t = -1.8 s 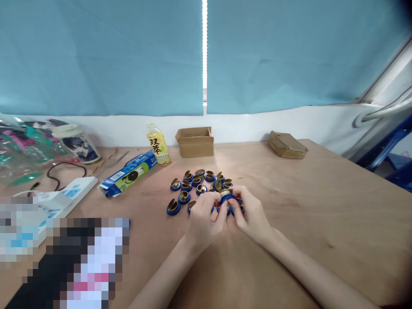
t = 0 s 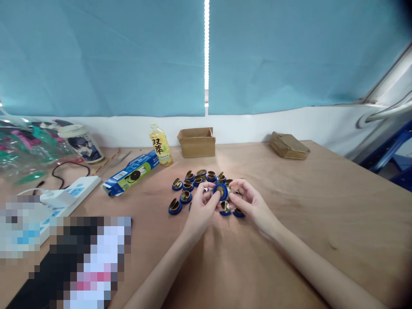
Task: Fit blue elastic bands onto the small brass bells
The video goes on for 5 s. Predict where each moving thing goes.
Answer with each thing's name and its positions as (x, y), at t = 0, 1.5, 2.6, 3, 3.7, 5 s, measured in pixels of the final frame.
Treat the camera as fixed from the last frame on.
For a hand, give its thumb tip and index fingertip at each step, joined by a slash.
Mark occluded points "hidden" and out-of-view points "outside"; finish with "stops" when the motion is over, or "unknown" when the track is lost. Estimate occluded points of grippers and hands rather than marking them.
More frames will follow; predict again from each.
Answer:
blue elastic ring: (221, 192) (164, 187) (155, 201) stops
small brass bell: (221, 192) (224, 197) (223, 195) (221, 197) (217, 197) (162, 186)
left hand: (224, 191)/(216, 188) (161, 188)/(158, 188) (225, 192)/(227, 192) (226, 196)/(227, 192) (219, 188)/(225, 189) (165, 187)/(166, 183)
right hand: (230, 195)/(232, 188) (230, 195)/(234, 189) (228, 203)/(229, 202) (226, 203)/(228, 211) (234, 195)/(236, 213) (231, 193)/(228, 195)

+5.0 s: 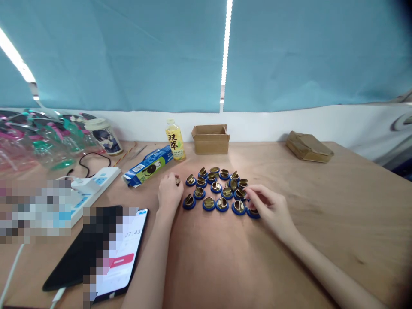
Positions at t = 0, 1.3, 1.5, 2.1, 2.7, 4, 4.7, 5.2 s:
blue elastic ring: (189, 204) (189, 204) (189, 204) (189, 204) (189, 204) (189, 204) (189, 204) (201, 191)
small brass bell: (189, 200) (189, 200) (189, 200) (189, 200) (189, 200) (189, 200) (189, 200) (196, 186)
left hand: (179, 181)/(180, 178) (225, 183)/(224, 189) (218, 176)/(219, 179) (215, 172)/(218, 180) (171, 172)/(172, 173) (167, 189)/(166, 190) (191, 192)/(184, 185) (205, 192)/(197, 194)
right hand: (248, 193)/(244, 194) (245, 194)/(238, 193) (243, 198)/(237, 197) (238, 203)/(235, 203) (234, 207)/(233, 209) (230, 213)/(230, 214) (233, 210)/(231, 211) (238, 203)/(237, 206)

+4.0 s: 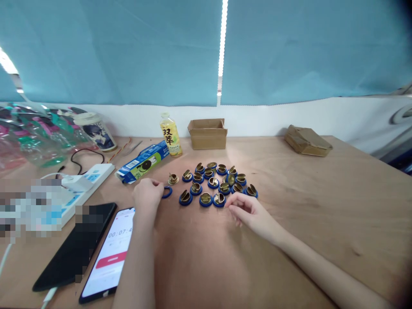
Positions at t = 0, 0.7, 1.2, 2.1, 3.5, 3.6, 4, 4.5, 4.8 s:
blue elastic ring: (185, 200) (185, 200) (196, 187) (237, 187) (237, 189) (237, 189) (238, 189) (239, 192) (241, 189)
small brass bell: (185, 197) (185, 197) (191, 181) (235, 191) (237, 192) (237, 193) (237, 192) (238, 194) (240, 187)
left hand: (162, 185)/(162, 186) (186, 187)/(180, 181) (201, 188)/(192, 190) (240, 199)/(239, 192) (239, 197)/(244, 187) (239, 197)/(245, 187) (240, 197)/(245, 185) (237, 197)/(247, 187) (230, 191)/(239, 184)
right hand: (227, 208)/(227, 209) (230, 206)/(228, 206) (234, 198)/(233, 201) (245, 196)/(239, 189) (247, 195)/(243, 188) (246, 195)/(243, 188) (247, 196)/(245, 189) (249, 196)/(248, 197) (247, 193)/(247, 191)

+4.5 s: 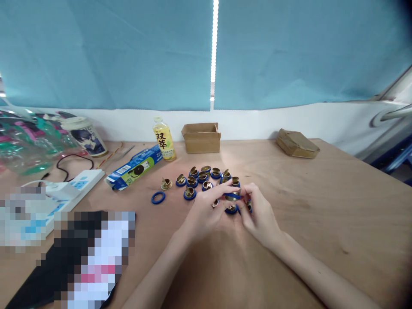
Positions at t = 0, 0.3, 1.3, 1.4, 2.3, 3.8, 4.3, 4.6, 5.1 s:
blue elastic ring: (232, 196) (234, 192) (231, 190) (231, 189) (216, 188) (182, 193) stops
small brass bell: (232, 197) (233, 190) (230, 186) (231, 186) (237, 179) (228, 192) (229, 194) (232, 194) (235, 196)
left hand: (230, 201)/(240, 190) (223, 195)/(232, 187) (223, 193)/(222, 189) (223, 194)/(222, 190) (215, 185)/(213, 183) (225, 187)/(226, 200) (225, 191)/(227, 182) (227, 192)/(230, 189) (233, 195)/(237, 190)
right hand: (242, 200)/(241, 200) (240, 196)/(240, 194) (235, 200)/(238, 187) (234, 199)/(239, 186) (244, 185)/(241, 185) (233, 201)/(227, 200) (230, 202)/(231, 203) (230, 200)/(235, 204) (234, 202)/(245, 212)

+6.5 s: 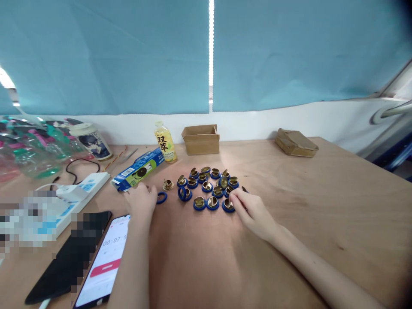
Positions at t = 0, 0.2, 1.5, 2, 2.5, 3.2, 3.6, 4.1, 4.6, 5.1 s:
blue elastic ring: (182, 193) (182, 193) (182, 192) (171, 198) (178, 206) stops
small brass bell: (160, 195) (147, 195) stops
blue elastic ring: (187, 196) (187, 196) (187, 196) (187, 196) (186, 196) (227, 188) (227, 191) (231, 186) (232, 188) (233, 188)
small brass bell: (187, 192) (187, 192) (187, 192) (187, 192) (186, 192) (225, 188) (227, 193) (232, 190) (234, 191) (235, 191)
left hand: (155, 186)/(148, 188) (180, 175)/(179, 181) (187, 194)/(176, 189) (178, 199)/(170, 198) (192, 193)/(183, 193) (231, 194)/(222, 184) (229, 199)/(224, 187) (229, 195)/(229, 180) (230, 196)/(233, 185) (230, 195)/(233, 184)
right hand: (233, 198)/(234, 208) (229, 199)/(226, 205) (234, 188)/(232, 196) (233, 190)/(231, 198) (231, 193)/(229, 201) (234, 189)/(227, 194) (228, 194)/(227, 190) (236, 193)/(235, 183) (240, 194)/(239, 186) (241, 194)/(240, 186)

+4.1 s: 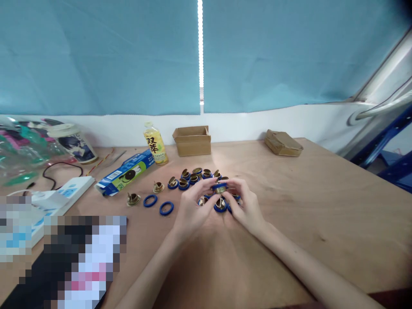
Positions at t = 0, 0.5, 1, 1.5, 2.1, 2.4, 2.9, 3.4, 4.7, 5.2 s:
blue elastic ring: (220, 186) (221, 188) (222, 188) (222, 192) (220, 190) (224, 194) (223, 194) (218, 192) hidden (179, 202)
left hand: (219, 195)/(219, 180) (220, 196)/(223, 185) (220, 195)/(223, 184) (216, 195)/(221, 188) (215, 194)/(214, 190) (219, 199)/(217, 194) (219, 198)/(217, 195) (216, 194)/(215, 192) (203, 187)/(208, 187) (219, 190)/(220, 189)
right hand: (226, 193)/(225, 183) (230, 194)/(228, 186) (230, 193)/(229, 186) (231, 194)/(227, 190) (227, 194)/(225, 186) (230, 196)/(228, 191) (230, 195)/(228, 192) (226, 191)/(229, 194) (225, 191)/(225, 188) (219, 202)/(219, 195)

